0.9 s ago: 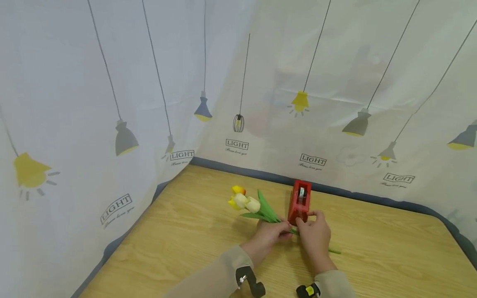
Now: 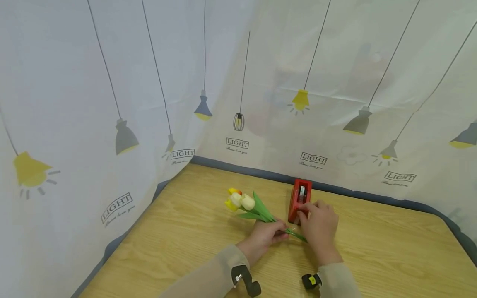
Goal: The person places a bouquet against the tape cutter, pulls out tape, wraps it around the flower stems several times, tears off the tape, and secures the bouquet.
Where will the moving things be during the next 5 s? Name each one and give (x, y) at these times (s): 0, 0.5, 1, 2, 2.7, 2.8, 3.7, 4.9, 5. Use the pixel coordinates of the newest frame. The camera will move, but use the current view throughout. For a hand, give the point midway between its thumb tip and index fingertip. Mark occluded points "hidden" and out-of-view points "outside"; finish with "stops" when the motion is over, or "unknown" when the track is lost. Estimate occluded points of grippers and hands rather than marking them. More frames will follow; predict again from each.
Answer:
yellow and white tulip bouquet: (265, 216) (264, 216) (264, 216) (264, 216) (265, 218) (265, 218) (268, 195) (270, 186) (270, 186)
strip of clear tape: hidden hidden hidden hidden (293, 230) (293, 230) (293, 210) (287, 208) (287, 208)
left hand: (285, 222) (285, 221) (285, 221) (286, 221) (284, 225) (284, 224) (288, 204) (281, 195) (281, 195)
right hand: (297, 206) (296, 205) (296, 206) (301, 213) (294, 222) (293, 220) (295, 204) (292, 202) (290, 203)

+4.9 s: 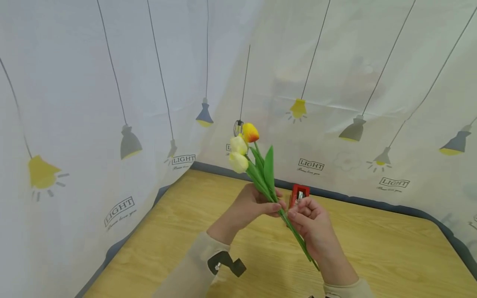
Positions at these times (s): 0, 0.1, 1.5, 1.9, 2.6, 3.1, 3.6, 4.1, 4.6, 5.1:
yellow and white tulip bouquet: (269, 190) (270, 190) (306, 178) (309, 179) (302, 178) (302, 177) (307, 179) (306, 179) (312, 183) (314, 185)
strip of clear tape: (286, 212) (286, 211) (304, 202) (305, 202) (300, 202) (301, 200) (302, 201) (302, 201) hidden hidden
left hand: (280, 199) (280, 199) (299, 218) (300, 219) (294, 215) (296, 214) (300, 216) (301, 216) (303, 219) (304, 218)
right hand: (290, 206) (289, 206) (307, 193) (304, 199) (300, 200) (305, 196) (304, 197) (301, 197) (295, 202) (298, 205)

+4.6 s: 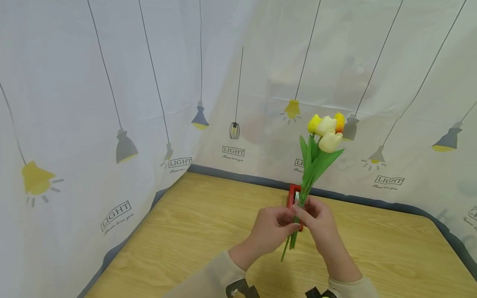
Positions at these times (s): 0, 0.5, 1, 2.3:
yellow and white tulip bouquet: (307, 182) (309, 184) (308, 180) (255, 206)
left hand: (299, 219) (301, 218) (299, 218) (255, 223)
right hand: (291, 202) (294, 205) (295, 203) (309, 213)

